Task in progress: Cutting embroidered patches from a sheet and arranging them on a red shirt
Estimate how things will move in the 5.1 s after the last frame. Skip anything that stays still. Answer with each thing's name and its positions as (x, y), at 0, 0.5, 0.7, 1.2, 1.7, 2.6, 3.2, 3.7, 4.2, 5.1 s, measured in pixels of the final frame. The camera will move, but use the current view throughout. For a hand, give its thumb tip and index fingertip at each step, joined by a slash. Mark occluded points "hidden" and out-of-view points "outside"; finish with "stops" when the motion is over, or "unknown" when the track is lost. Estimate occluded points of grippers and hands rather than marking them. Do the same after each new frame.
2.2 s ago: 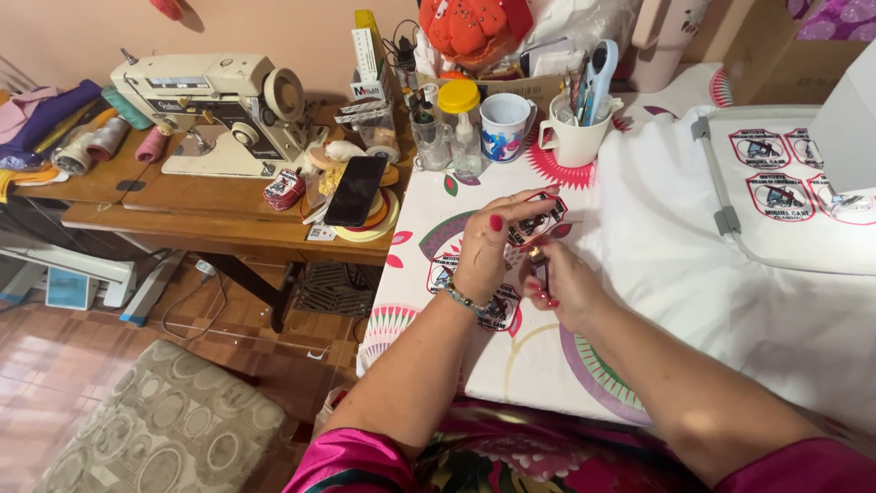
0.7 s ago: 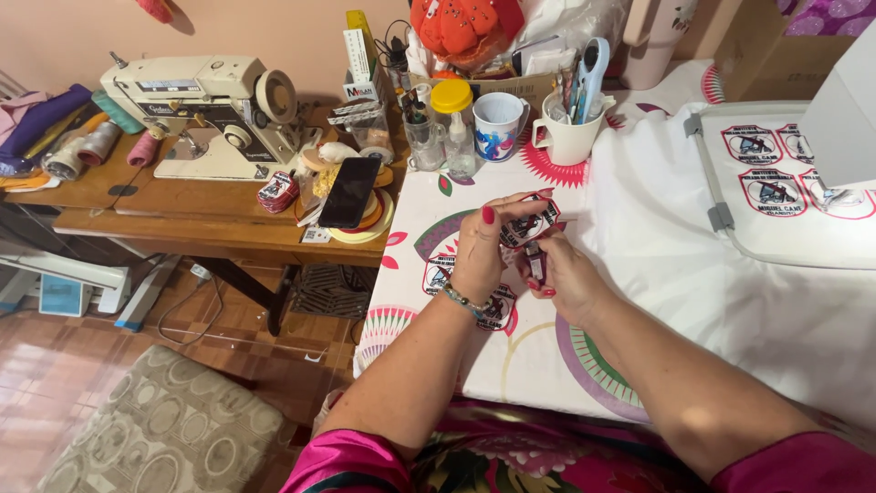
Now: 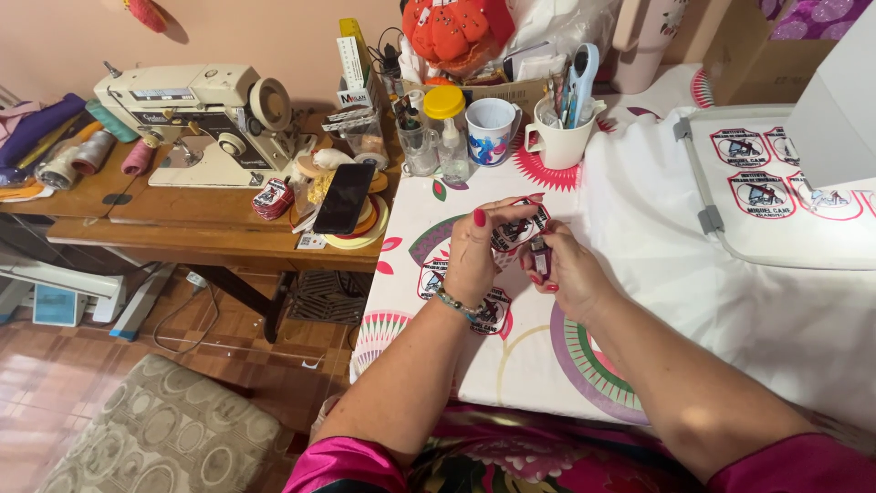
small purple lighter: (541, 257) (549, 251) (559, 238) (549, 258) (529, 267) (558, 233) (527, 275) (522, 271) (533, 264) (541, 255)
left hand: (477, 211)/(531, 208) (478, 210)/(532, 208) (492, 205)/(533, 207) (507, 199)/(527, 189) (506, 205)/(524, 202) (522, 214)/(534, 207) (513, 208)/(522, 219) (516, 203)/(528, 212) (518, 210)/(529, 217) (523, 212)/(529, 224)
right hand: (543, 236)/(538, 233) (556, 227)/(549, 226) (566, 209)/(556, 220) (550, 214)/(542, 237) (529, 241)/(520, 248) (538, 229)/(543, 233) (523, 243)/(518, 259) (525, 248)/(518, 251) (537, 241)/(532, 243) (543, 223)/(537, 235)

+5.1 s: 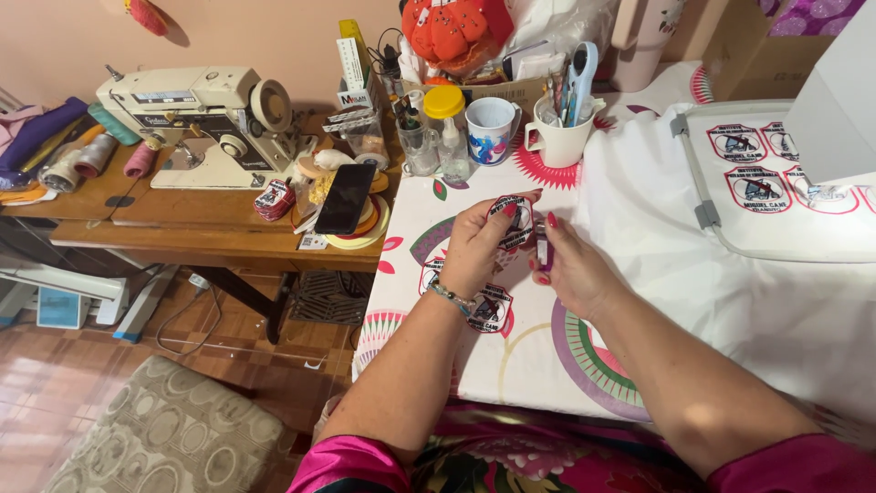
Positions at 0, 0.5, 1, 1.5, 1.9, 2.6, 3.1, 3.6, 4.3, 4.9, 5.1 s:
small purple lighter: (542, 251) (544, 244) (531, 269) (525, 268) (529, 264) (539, 253) (564, 221) (563, 232) (530, 263) (524, 256) (529, 256)
left hand: (523, 207)/(530, 219) (512, 201)/(523, 191) (514, 202)/(523, 199) (516, 210)/(526, 207) (515, 208)/(527, 206) (514, 207)/(527, 206) (517, 213)/(529, 211) (518, 200)/(522, 189) stops
right hand: (543, 219)/(538, 231) (523, 238)/(530, 243) (529, 241)/(523, 251) (528, 248)/(514, 236) (533, 242)/(519, 233) (545, 233)/(533, 230) (551, 217)/(550, 218) (536, 220)/(548, 225) (526, 231)/(523, 237) stops

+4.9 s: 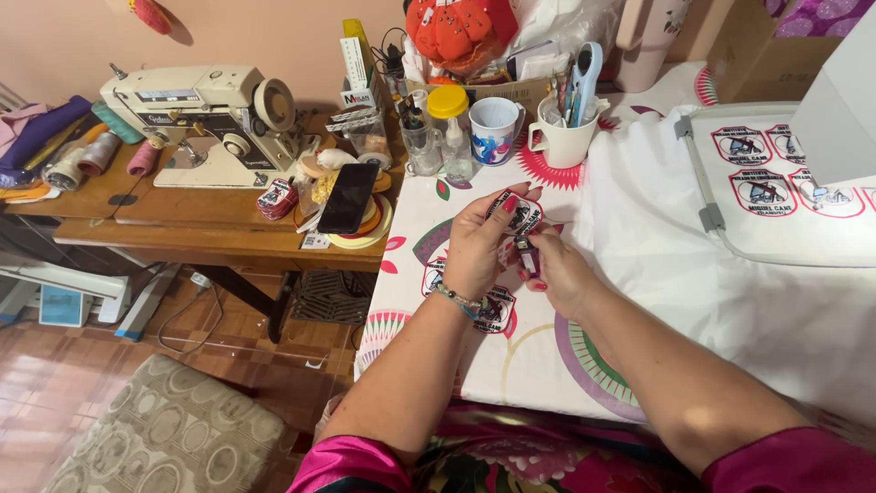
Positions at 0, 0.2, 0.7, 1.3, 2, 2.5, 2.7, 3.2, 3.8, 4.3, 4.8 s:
small purple lighter: (527, 257) (532, 257) (544, 251) (553, 238) (546, 254) (528, 264) (527, 264) (533, 259) (600, 213) (591, 219) (542, 274)
red-bordered embroidered shield patch: (516, 214) (517, 213) (518, 217) (521, 220) (522, 212) (518, 208) (515, 207) (517, 209) (545, 285) (545, 285) (536, 292)
left hand: (516, 201)/(525, 184) (515, 200)/(525, 183) (519, 203)/(528, 188) (521, 207)/(531, 193) (519, 208)/(526, 212) (515, 205)/(522, 213) (512, 207)/(519, 215) (515, 202)/(522, 211) (516, 247)/(508, 218) (448, 289)/(439, 265) (420, 307)/(414, 294)
right hand: (530, 233)/(521, 232) (536, 232)/(527, 232) (548, 230)/(539, 232) (561, 221)/(555, 223) (549, 214)/(538, 235) (533, 242)/(524, 242) (535, 242)/(527, 241) (542, 233)/(535, 235) (580, 212)/(595, 198) (572, 221)/(586, 206) (535, 296)/(539, 270)

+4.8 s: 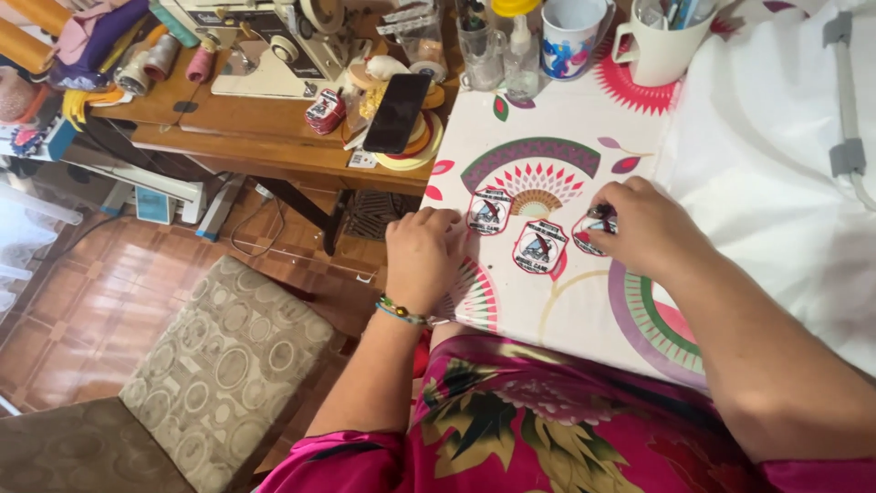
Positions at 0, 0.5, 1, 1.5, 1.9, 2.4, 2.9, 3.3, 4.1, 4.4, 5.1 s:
small purple lighter: (604, 214) (605, 213) (627, 201) (659, 167) (622, 192) (650, 170) (649, 188) (663, 186) (648, 176) (641, 181) (648, 177)
red-bordered embroidered shield patch: (593, 233) (597, 234) (606, 236) (586, 208) stops
red-bordered embroidered shield patch: (489, 211) (491, 210) (508, 216) hidden hidden hidden hidden hidden hidden hidden hidden
red-bordered embroidered shield patch: (539, 246) (539, 246) (539, 246) (539, 246) (560, 195) (603, 152) (607, 151) (564, 120) (609, 150) (596, 155) (603, 153)
left hand: (462, 237)/(456, 222) (503, 226)/(463, 212) (496, 218)/(482, 217) (550, 216)/(525, 196) (554, 196)/(544, 184) (603, 145)/(607, 131) (587, 133)/(601, 143) (543, 113)/(560, 120) (598, 136)/(602, 137) (618, 160)/(609, 149) (592, 135)/(610, 121)
right hand: (590, 237)/(600, 208) (594, 240)/(599, 211) (619, 217)/(622, 198) (638, 179)/(637, 151) (633, 149)/(612, 180) (619, 155)/(623, 166) (663, 135)/(633, 171) (676, 126)/(643, 159) (610, 168)/(623, 179) (603, 175)/(613, 180) (610, 168)/(613, 177)

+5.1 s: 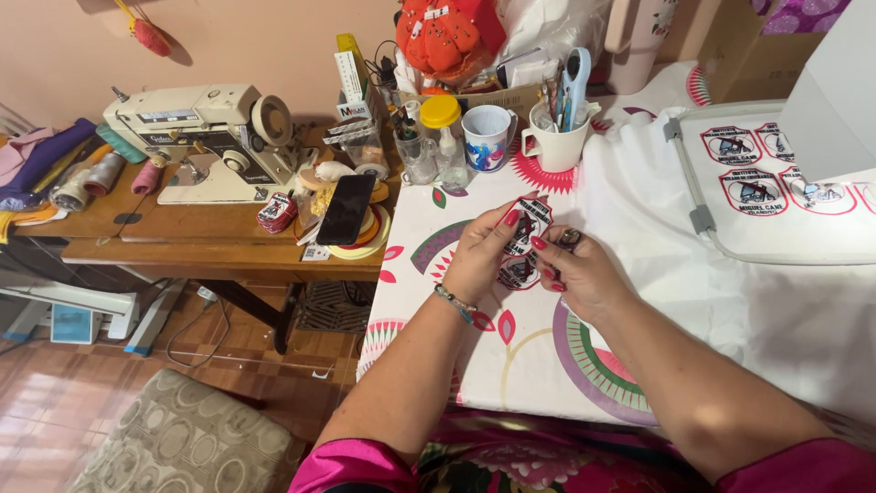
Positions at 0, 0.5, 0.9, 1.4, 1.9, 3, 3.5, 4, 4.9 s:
small purple lighter: (567, 242) (558, 249) (539, 271) (543, 268) (541, 266) (528, 276) (540, 264) (550, 252) (540, 272)
red-bordered embroidered shield patch: (526, 227) (523, 235) (512, 232) (530, 234) (527, 234) (518, 235) (519, 236) (517, 235) (505, 221)
left hand: (515, 214)/(527, 201) (516, 227)/(537, 198) (505, 220)/(529, 192) (524, 232)/(548, 201) (526, 230)/(551, 203) (512, 225)/(537, 200) (515, 227)/(541, 198) (512, 223)/(536, 198) (509, 209)/(527, 194)
right hand: (535, 239)/(539, 245) (526, 248)/(530, 252) (537, 236)/(527, 255) (544, 240)/(538, 245) (546, 241)/(541, 244) (528, 253)/(524, 250) (543, 239)/(542, 239) (558, 228)/(555, 231) (538, 232)/(526, 252)

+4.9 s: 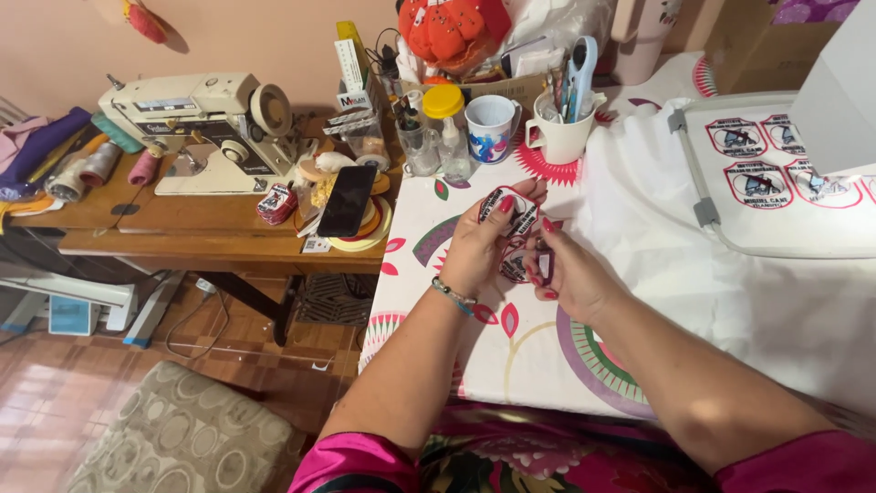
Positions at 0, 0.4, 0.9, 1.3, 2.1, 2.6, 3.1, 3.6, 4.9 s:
small purple lighter: (543, 264) (529, 269) (530, 265) (537, 262) (550, 250) (562, 229) (534, 266) (525, 269) (588, 218)
red-bordered embroidered shield patch: (509, 212) (516, 218) (516, 217) (515, 218) (514, 218) (517, 222) (510, 209) (517, 215) (533, 229)
left hand: (513, 199)/(531, 185) (519, 205)/(536, 187) (519, 205)/(536, 187) (517, 205)/(532, 188) (520, 208)/(537, 190) (526, 215)/(540, 201) (514, 200)/(520, 212) (517, 206)/(523, 220) (537, 230)/(541, 218)
right hand: (542, 223)/(529, 244) (530, 244)/(521, 237) (536, 242)/(531, 240) (540, 237)/(532, 231) (553, 229)/(550, 229) (540, 232)/(548, 224) (529, 230)/(517, 252) (527, 246)/(524, 248) (550, 216)/(554, 217)

